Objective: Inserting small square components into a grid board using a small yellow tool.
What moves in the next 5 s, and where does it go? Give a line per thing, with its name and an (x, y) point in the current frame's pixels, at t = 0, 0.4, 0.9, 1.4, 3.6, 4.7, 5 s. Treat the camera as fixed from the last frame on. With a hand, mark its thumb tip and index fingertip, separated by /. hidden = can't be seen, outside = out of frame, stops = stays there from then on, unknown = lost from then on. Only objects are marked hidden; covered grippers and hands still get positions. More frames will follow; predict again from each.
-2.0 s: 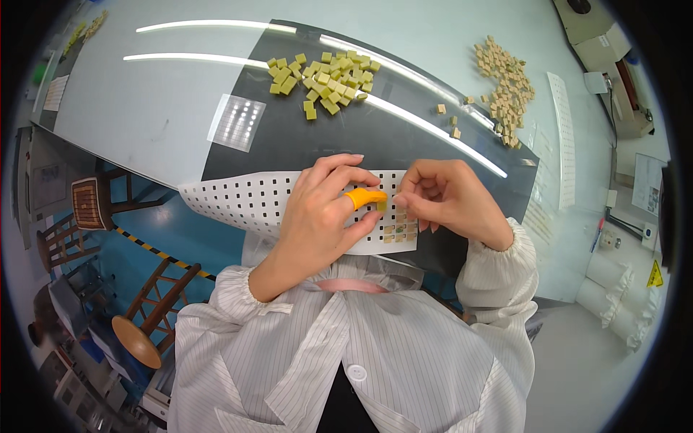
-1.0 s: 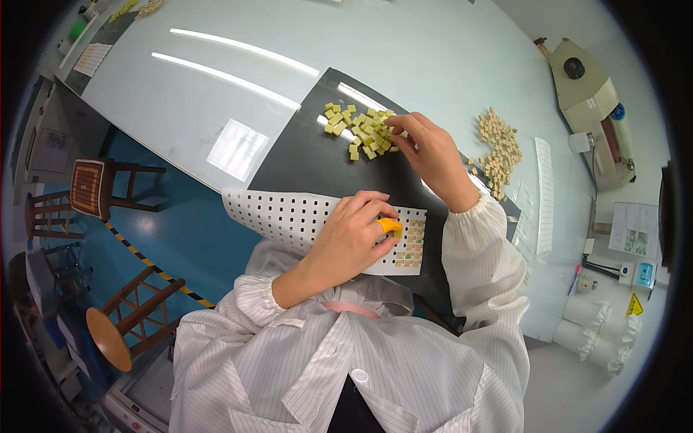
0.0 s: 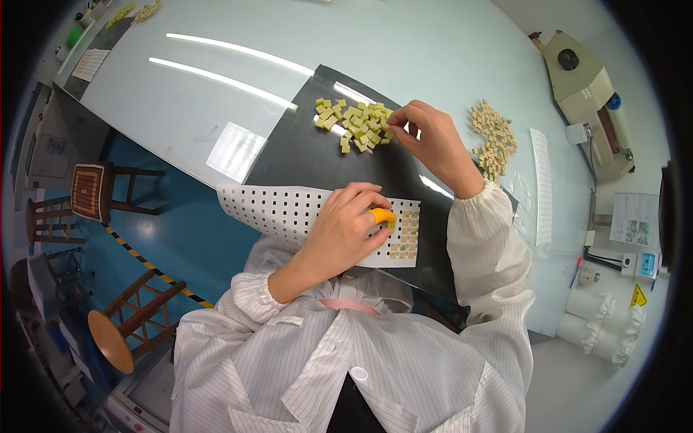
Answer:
small yellow-green square block: hidden hidden hidden (399, 161) (404, 178) stops
right hand: (393, 127)/(393, 122) (383, 117)/(384, 108) (369, 119)/(365, 109) (401, 162)/(401, 152) (405, 190)/(405, 170) (420, 193)/(418, 172) (419, 192)/(417, 172)

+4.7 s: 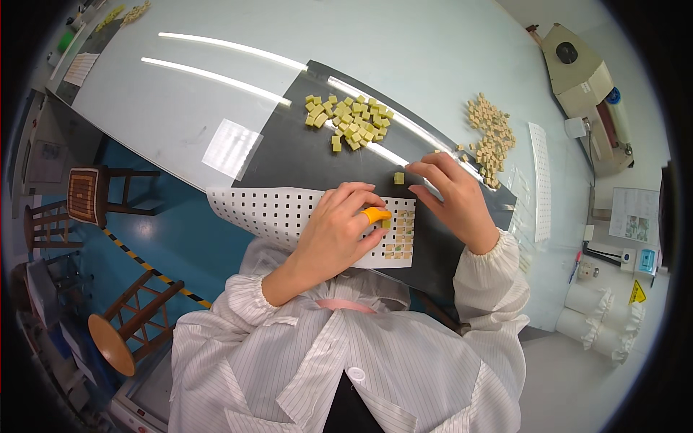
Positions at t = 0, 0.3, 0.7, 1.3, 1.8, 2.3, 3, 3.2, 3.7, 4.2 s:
small yellow-green square block: (398, 179) (398, 179) (400, 195) (390, 226) (388, 223) (388, 223) (387, 226) (386, 226) (386, 227) hidden
right hand: (415, 190)/(412, 169) (413, 189)/(411, 168) (402, 202)/(405, 190) (397, 231)/(400, 226) (391, 226)/(400, 224) (389, 226)/(400, 224) (415, 206)/(417, 207) (406, 220)/(407, 210) stops

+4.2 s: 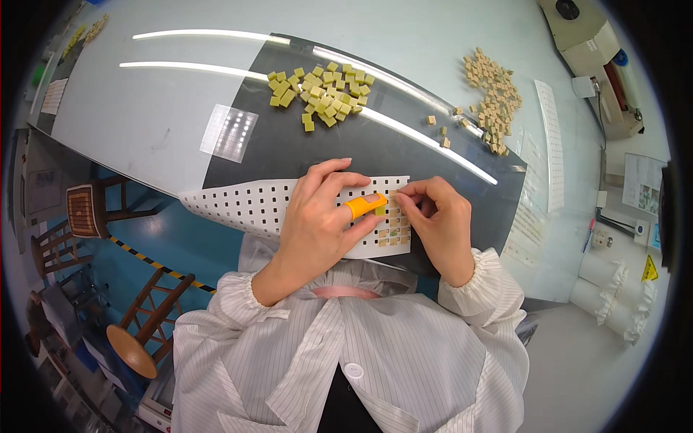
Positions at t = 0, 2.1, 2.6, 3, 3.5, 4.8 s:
right hand: (400, 199)/(406, 192) (383, 207)/(393, 203) (388, 218)/(391, 209) (392, 207)/(397, 206) (400, 211)/(403, 203) (388, 206)/(391, 216)

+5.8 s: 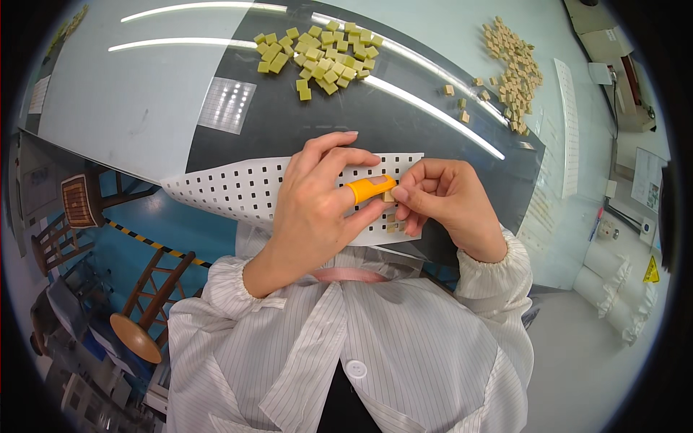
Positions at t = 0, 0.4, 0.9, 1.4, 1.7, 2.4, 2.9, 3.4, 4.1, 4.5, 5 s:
right hand: (395, 190)/(399, 196) (398, 192)/(408, 193) (425, 179)/(429, 167) (418, 187)/(425, 185) (400, 190)/(405, 197) (396, 192)/(402, 198) (396, 192)/(402, 198) (393, 190)/(404, 184) (391, 191)/(402, 192) (423, 190)/(428, 181) (422, 189)/(428, 180)

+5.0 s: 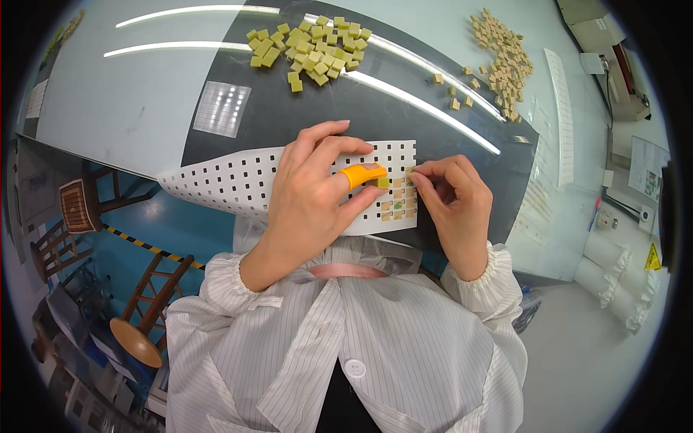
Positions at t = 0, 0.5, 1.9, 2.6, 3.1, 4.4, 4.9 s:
right hand: (416, 179)/(422, 170) (418, 176)/(426, 172) (388, 179)/(392, 189) (429, 178)/(435, 166) (407, 190)/(413, 185) (392, 182)/(395, 194) (387, 183)/(393, 192)

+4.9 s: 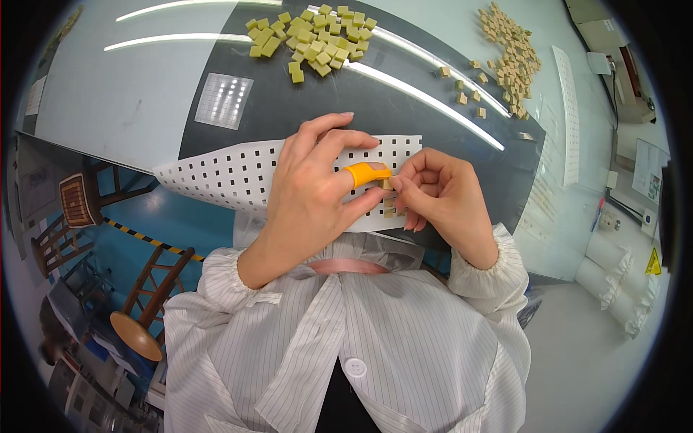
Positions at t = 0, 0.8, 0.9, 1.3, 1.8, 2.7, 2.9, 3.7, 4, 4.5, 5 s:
right hand: (390, 178)/(396, 187) (395, 182)/(397, 181) (393, 180)/(397, 182) (411, 194)/(414, 185) (409, 196)/(414, 190) (394, 179)/(396, 189) (392, 180)/(396, 189) (383, 184)/(397, 187) (445, 142)/(449, 143) (385, 47)/(380, 29) (378, 41)/(380, 31)

